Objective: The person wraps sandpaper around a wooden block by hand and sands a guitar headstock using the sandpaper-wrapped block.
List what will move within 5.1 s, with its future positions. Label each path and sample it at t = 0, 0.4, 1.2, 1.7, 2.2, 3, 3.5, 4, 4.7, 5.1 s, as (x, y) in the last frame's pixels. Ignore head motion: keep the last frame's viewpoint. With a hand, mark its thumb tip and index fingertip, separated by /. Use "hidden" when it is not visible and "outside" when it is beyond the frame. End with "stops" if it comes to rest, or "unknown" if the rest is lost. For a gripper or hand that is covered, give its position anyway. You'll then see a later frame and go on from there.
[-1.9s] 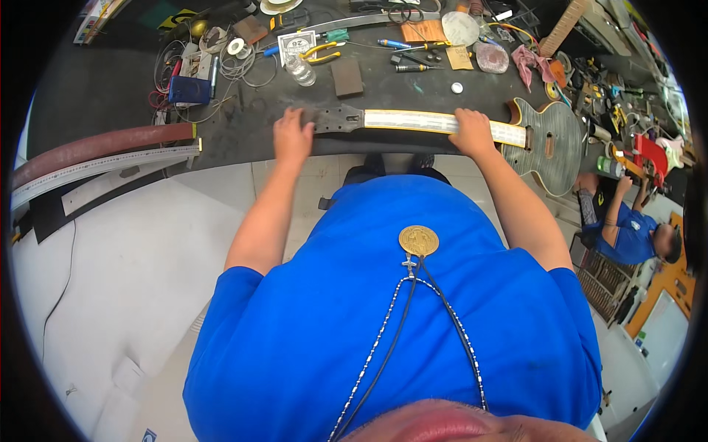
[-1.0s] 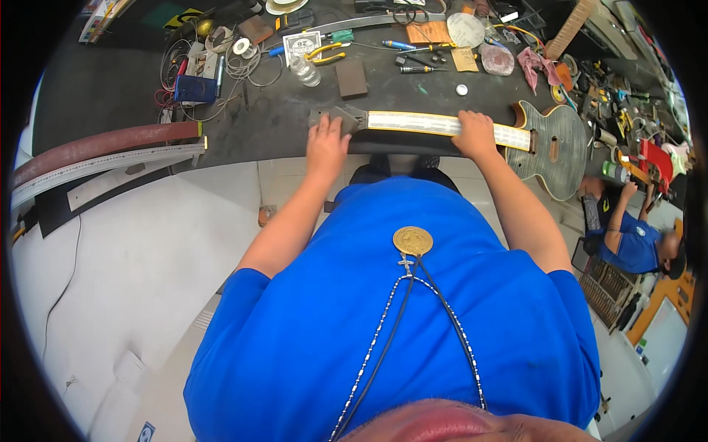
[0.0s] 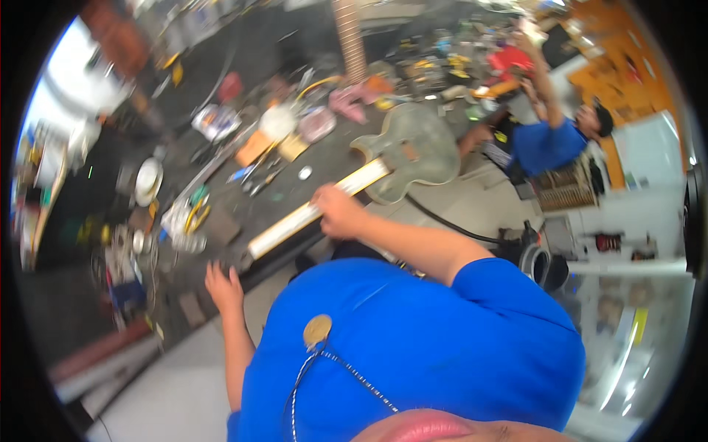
flat tan wooden block: hidden hidden hidden hidden hidden hidden outside outside (388, 40) (375, 150)
left hand: (232, 270)/(216, 262) (258, 257)/(253, 245) (341, 213)/(336, 208) (335, 247)/(327, 245) (349, 251)/(339, 252) (352, 248)/(341, 249) (355, 258)/(345, 260) (357, 262)/(347, 263) (370, 193)/(357, 187) (374, 135)/(357, 135)
right hand: (326, 217)/(314, 204) (373, 250)/(374, 245) (400, 178)/(395, 181) (417, 75)/(414, 74) outside outside outside outside (435, 49)/(433, 49) (437, 156)/(429, 141)

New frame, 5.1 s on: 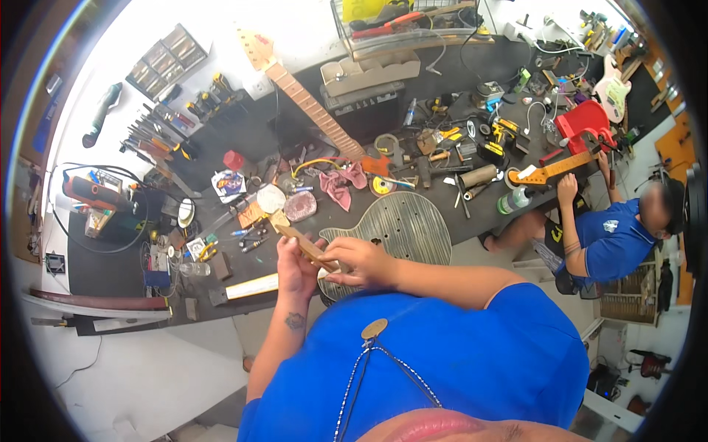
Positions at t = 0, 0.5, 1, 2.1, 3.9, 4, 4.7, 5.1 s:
flat tan wooden block: (306, 248) (219, 304) (309, 255) (347, 273) (448, 27) (446, 10) (381, 10) hidden
worn gray sandpaper piece: (190, 308) (190, 308) (190, 308) (185, 282) (236, 268) (236, 270) (248, 301) (257, 253)
left hand: (290, 239)/(291, 231) (195, 313)/(206, 281) (269, 273)/(282, 259) (171, 290)/(183, 269) (218, 263)/(232, 252) (219, 264)/(232, 252) (228, 298)/(242, 283) (246, 251)/(249, 235)
right hand: (330, 278)/(324, 260) (350, 275)/(346, 271) (288, 271)/(287, 254) (331, 268)/(329, 266) (430, 26)/(446, 29) (427, 5)/(455, 8) outside (380, 228)/(383, 218)

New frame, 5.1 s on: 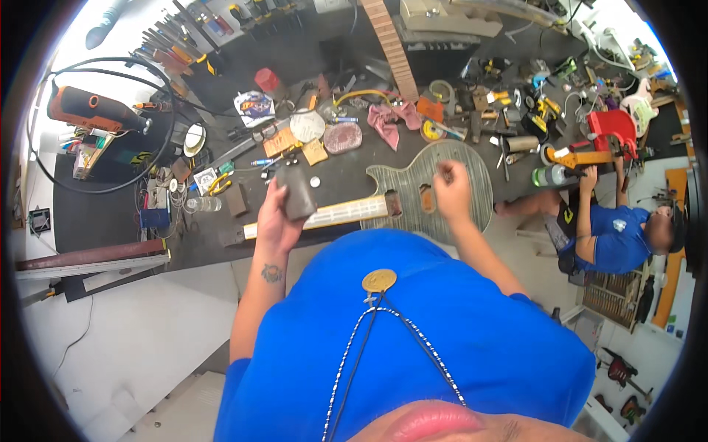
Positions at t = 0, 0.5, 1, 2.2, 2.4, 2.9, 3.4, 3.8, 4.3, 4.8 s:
flat tan wooden block: hidden hidden hidden outside outside (460, 64) (428, 176) (409, 186) (356, 234) (362, 229)
worn gray sandpaper piece: (295, 191) (350, 166) (345, 138) (350, 109) stops
round white sanding disc: (306, 125) (306, 125) (306, 125) (276, 206) (273, 243) (310, 191) (404, 158) (371, 179) (360, 199) (376, 182)
left hand: (285, 188)/(287, 169) (342, 182)/(346, 164) (348, 164)/(343, 143) (267, 217)/(248, 211) (270, 257)/(257, 251) (303, 213)/(286, 193) (385, 194)/(379, 154) (366, 207)/(371, 174) (315, 171)/(378, 161) (327, 182)/(387, 181)
right hand: (436, 176)/(439, 166) (437, 219)/(438, 211) (460, 283)/(461, 280) outside outside (494, 51)/(482, 41) (461, 166)/(452, 153) (443, 177)/(435, 164) (365, 256)/(365, 234) (394, 174)/(402, 153)

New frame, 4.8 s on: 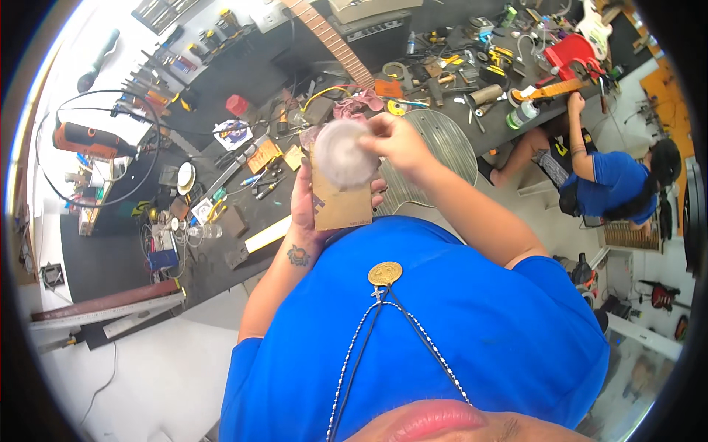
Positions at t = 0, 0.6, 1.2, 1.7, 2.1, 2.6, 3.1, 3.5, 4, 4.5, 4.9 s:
flat tan wooden block: (342, 194) (271, 257) (267, 227) (331, 214) (424, 253) (481, 261) (474, 270) (460, 262) (453, 257) (457, 256) (438, 262)
round white sanding disc: (346, 152) (324, 94) (315, 98) stops
left hand: (298, 158)/(353, 146) (237, 254)/(268, 224) (240, 218)/(270, 197) (306, 189)/(351, 183) (421, 229)/(447, 234) (495, 243)/(504, 238) (486, 249)/(494, 250) (464, 237)/(482, 242) (452, 234)/(475, 237) (455, 231)/(475, 238) (430, 239)/(451, 246)
right hand: (360, 140)/(364, 123) (342, 108)/(344, 107) (360, 210)/(359, 206) (465, 301)/(467, 300) (450, 302)/(446, 307) (445, 325)/(443, 325) (460, 311)/(458, 312) (459, 314)/(457, 316) (473, 302)/(474, 302) (474, 308)/(475, 308) (486, 300)/(487, 301)

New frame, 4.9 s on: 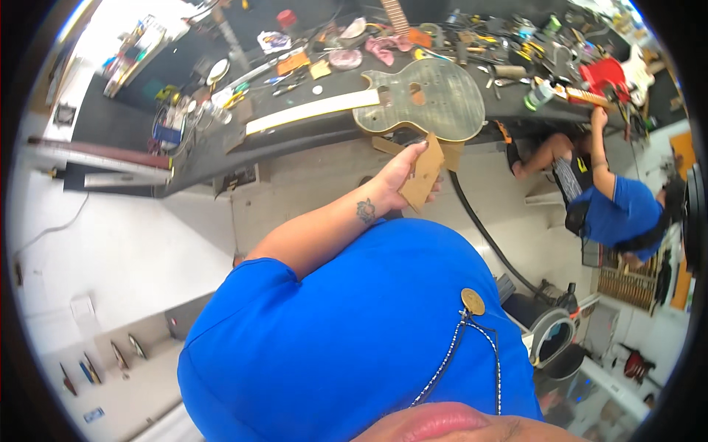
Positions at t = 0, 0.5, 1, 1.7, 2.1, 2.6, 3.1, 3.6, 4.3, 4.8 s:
flat tan wooden block: (423, 173) (330, 142) (244, 128) (237, 116) (285, 80) (341, 61) (440, 83) (435, 89) (409, 83) (406, 85)
small yellow sandpaper square: (320, 70) (320, 70) (320, 70) (331, 75) (367, 72) stops
left hand: (419, 143)/(440, 162) (314, 125)/(344, 129) (230, 118)/(260, 114) (225, 106)/(251, 104) (279, 67)/(306, 74) (322, 43)/(359, 57) (420, 55)/(449, 79) (415, 62)/(441, 84) (389, 59)/(417, 74) (384, 62)/(413, 75)
right hand: (465, 281)/(466, 284) (460, 197)/(460, 196) (327, 88)/(329, 90) (335, 85)/(341, 82) (379, 104)/(385, 102) (445, 233)/(449, 237) (489, 225)/(488, 234) (482, 226)/(482, 236) (559, 183)/(558, 185) (538, 157)/(554, 143)

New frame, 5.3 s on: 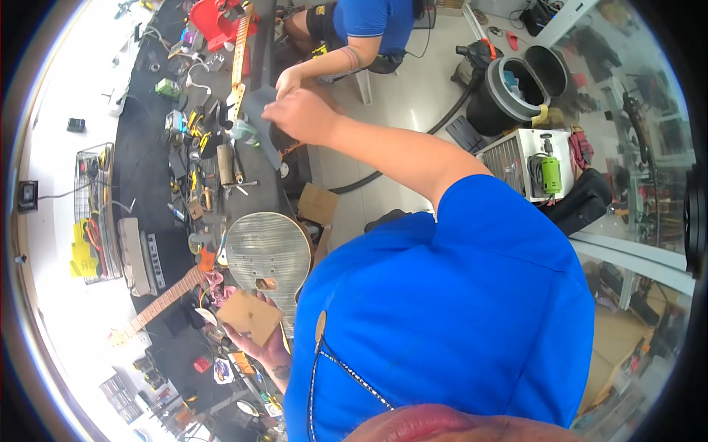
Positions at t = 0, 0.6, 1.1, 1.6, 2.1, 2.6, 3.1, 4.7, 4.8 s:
flat tan wooden block: (249, 316) (267, 346) (261, 376) (265, 355) (281, 366) (281, 366) (281, 366) (267, 383) (266, 389)
large dark sandpaper sheet with tan backing: (262, 124) (288, 113) (210, 189) (206, 272) (264, 344) (260, 362) (258, 340) (254, 344) (257, 347)
left hand: (224, 322)/(235, 297) (252, 359)/(254, 330) (260, 367)/(258, 374) (277, 351)/(261, 355) (259, 380)/(262, 369) (267, 392)/(258, 386) (265, 388)/(265, 383) (259, 386)/(257, 382) (257, 390)/(254, 386)
right hand: (282, 121)/(271, 115) (256, 128)/(255, 114) (207, 251)/(197, 244) (222, 347)/(209, 349) (271, 370)/(267, 372) (267, 362)/(254, 357) (261, 355)/(255, 347) (267, 370)/(266, 364) (255, 371)/(253, 364)

